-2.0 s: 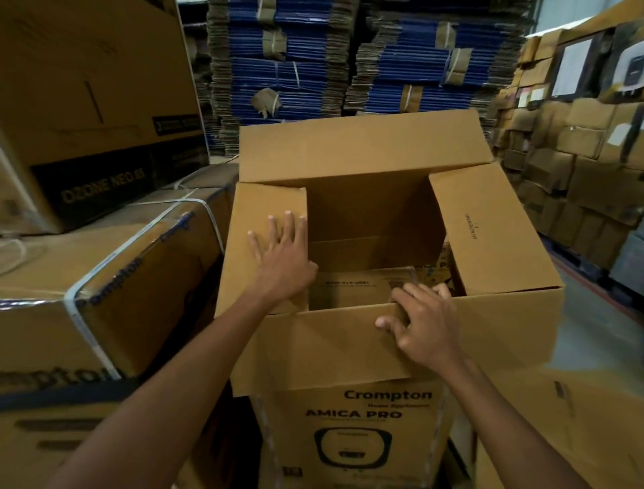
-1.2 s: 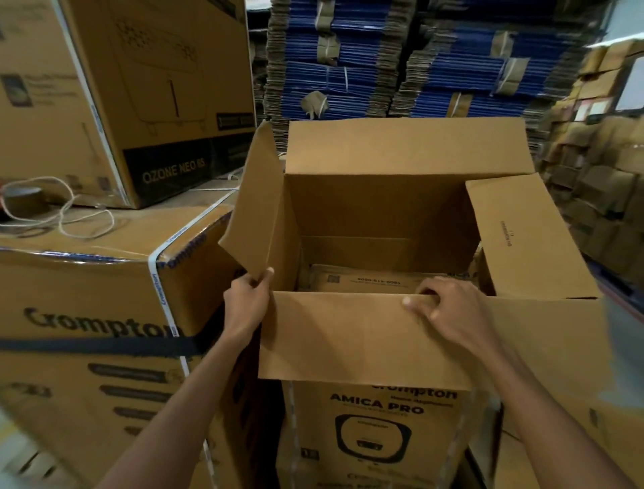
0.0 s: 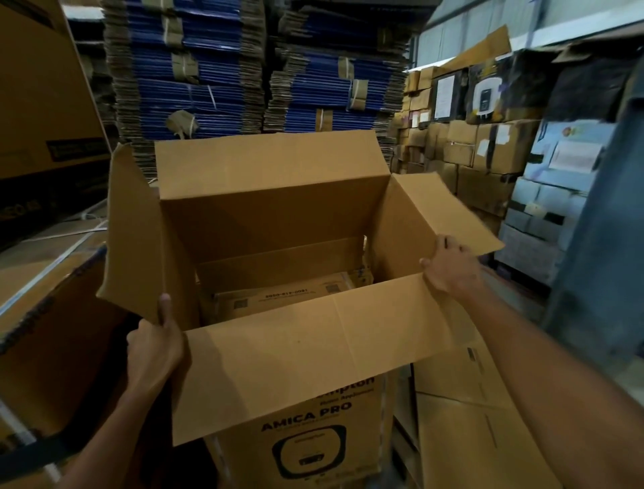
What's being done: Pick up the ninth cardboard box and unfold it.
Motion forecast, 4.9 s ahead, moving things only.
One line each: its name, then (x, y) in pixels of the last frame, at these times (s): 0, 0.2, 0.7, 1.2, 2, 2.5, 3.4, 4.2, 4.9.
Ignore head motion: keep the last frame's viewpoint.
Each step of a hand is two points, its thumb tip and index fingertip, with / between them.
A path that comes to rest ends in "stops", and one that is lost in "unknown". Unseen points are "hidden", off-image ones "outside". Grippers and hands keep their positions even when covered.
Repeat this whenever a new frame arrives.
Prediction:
brown Crompton ceiling fan cardboard box: (297, 282) (296, 285) (325, 259) (335, 251) (340, 282) (337, 243) (384, 229) outside outside
left hand: (165, 293)/(175, 334) (167, 295)/(178, 334) (229, 272)/(233, 297) (247, 270)/(255, 299) (306, 278)/(307, 299) (253, 225)/(247, 221) (296, 225)/(294, 222) (594, 320)/(556, 304) outside
right hand: (424, 260)/(443, 244) (421, 255)/(440, 238) (355, 305)/(366, 310) (370, 300)/(382, 294) (348, 173)/(339, 197) (334, 282)/(332, 279) (496, 235)/(490, 228) outside outside

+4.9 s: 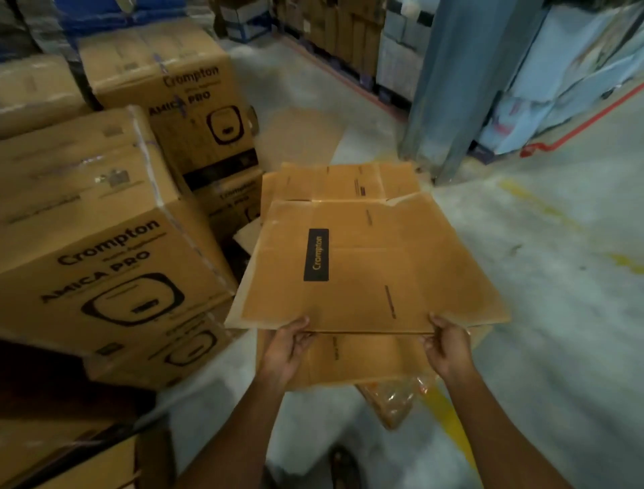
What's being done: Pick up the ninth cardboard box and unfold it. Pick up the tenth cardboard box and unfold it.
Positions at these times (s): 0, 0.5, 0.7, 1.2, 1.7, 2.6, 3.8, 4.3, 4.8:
brown Crompton ceiling fan cardboard box: (367, 257) (349, 264) (346, 266) (328, 233) stops
brown Crompton ceiling fan cardboard box: (106, 464) (106, 464) (106, 464) (106, 464) (106, 464) outside hidden hidden hidden
left hand: (308, 322)/(300, 311) (309, 367)/(312, 366) (304, 362)/(307, 363) (196, 380)/(200, 372) outside outside unknown
right hand: (425, 319)/(425, 312) (404, 357)/(403, 355) (389, 359)/(387, 359) (247, 341)/(242, 341) outside (110, 471)/(122, 446) outside unknown

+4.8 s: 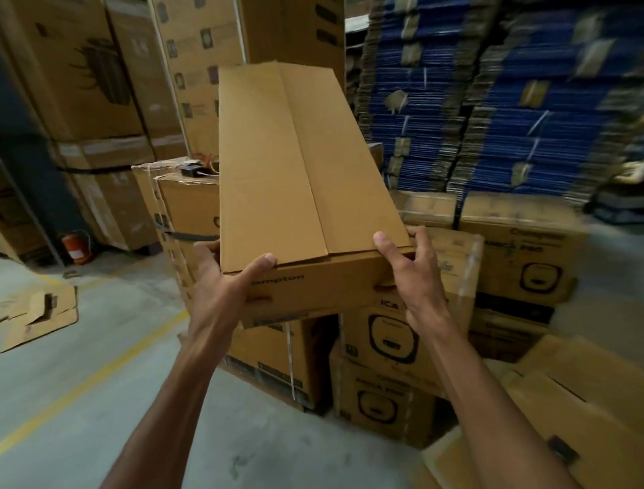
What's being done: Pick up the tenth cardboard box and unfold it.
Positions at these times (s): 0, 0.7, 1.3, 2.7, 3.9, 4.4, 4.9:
brown Crompton ceiling fan cardboard box: (307, 192) (420, 193) (395, 203) (411, 216) (409, 199) (398, 213) (397, 211)
left hand: (272, 256)/(234, 243) (379, 217)/(359, 212) (368, 209)/(359, 210) (417, 241)/(422, 209) (403, 220)/(387, 221) (378, 257)/(383, 271) (392, 206)/(396, 206)
right hand: (380, 231)/(392, 231) (470, 218)/(481, 226) (432, 215)/(442, 221) (405, 265)/(411, 281) (422, 199)/(424, 165) (388, 241)/(389, 216) (379, 223)/(389, 217)

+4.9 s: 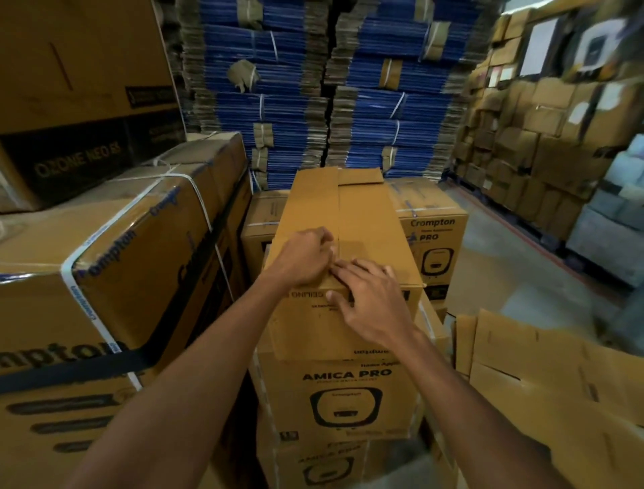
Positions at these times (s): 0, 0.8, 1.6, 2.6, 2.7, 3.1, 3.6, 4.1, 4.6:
brown Crompton ceiling fan cardboard box: (340, 252) (342, 247) (353, 250) (359, 236) (356, 235) (339, 246) (346, 254) (336, 255) (337, 250)
left hand: (328, 245)/(330, 242) (331, 250)/(330, 243) (407, 269)/(389, 248) (430, 263)/(441, 253) (403, 267)/(414, 256) (410, 310)/(376, 303) (351, 285)/(348, 282) (287, 234)/(277, 196) (271, 199)/(277, 179)
right hand: (328, 288)/(334, 267) (333, 254)/(333, 248) (362, 214)/(363, 220) (370, 217)/(370, 229) (359, 235)/(353, 234) (350, 265)/(347, 246) (347, 294)/(345, 254) stops

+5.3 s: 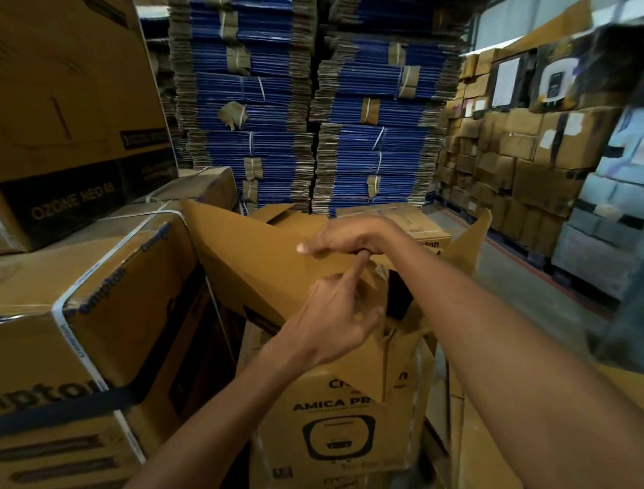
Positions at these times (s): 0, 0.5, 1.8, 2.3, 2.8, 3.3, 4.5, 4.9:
brown Crompton ceiling fan cardboard box: (327, 287) (334, 290) (363, 279) (358, 272) (363, 272) (355, 270) (352, 262) (349, 266)
left hand: (384, 302)/(370, 242) (274, 260)/(254, 207) (278, 265)/(264, 259) (192, 251)/(202, 243) (208, 260)/(209, 256) (204, 261)/(203, 240) (211, 221)/(210, 246) (230, 243)/(216, 220)
right hand: (295, 247)/(312, 259) (344, 268)/(337, 249) (335, 299)/(345, 273) (318, 284)/(329, 254) (348, 280)/(351, 276) (344, 244)/(342, 233) (355, 200)/(346, 198) (398, 214)/(390, 207)

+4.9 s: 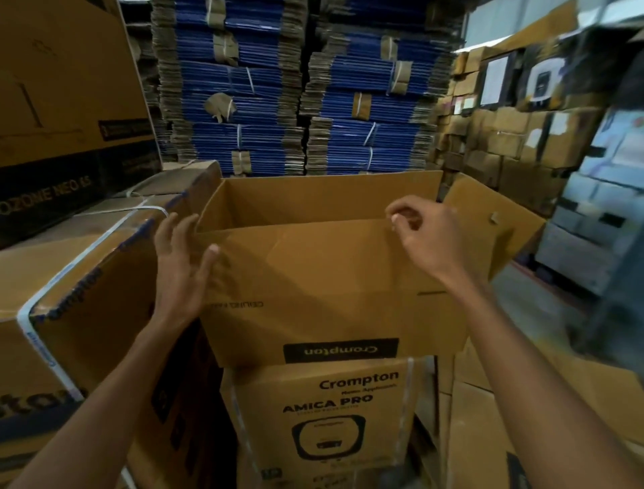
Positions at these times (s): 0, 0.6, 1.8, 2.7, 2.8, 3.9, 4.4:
brown Crompton ceiling fan cardboard box: (342, 267) (341, 268) (333, 272) (330, 254) (329, 229) (321, 231) (327, 234)
left hand: (216, 243)/(201, 218) (246, 329)/(205, 310) (224, 263)/(189, 256) unknown
right hand: (393, 213)/(384, 206) (442, 319)/(471, 310) (446, 231)/(464, 229) (465, 253)/(452, 270) (487, 228)/(461, 251) (411, 193)/(430, 149) (355, 235)/(362, 191)

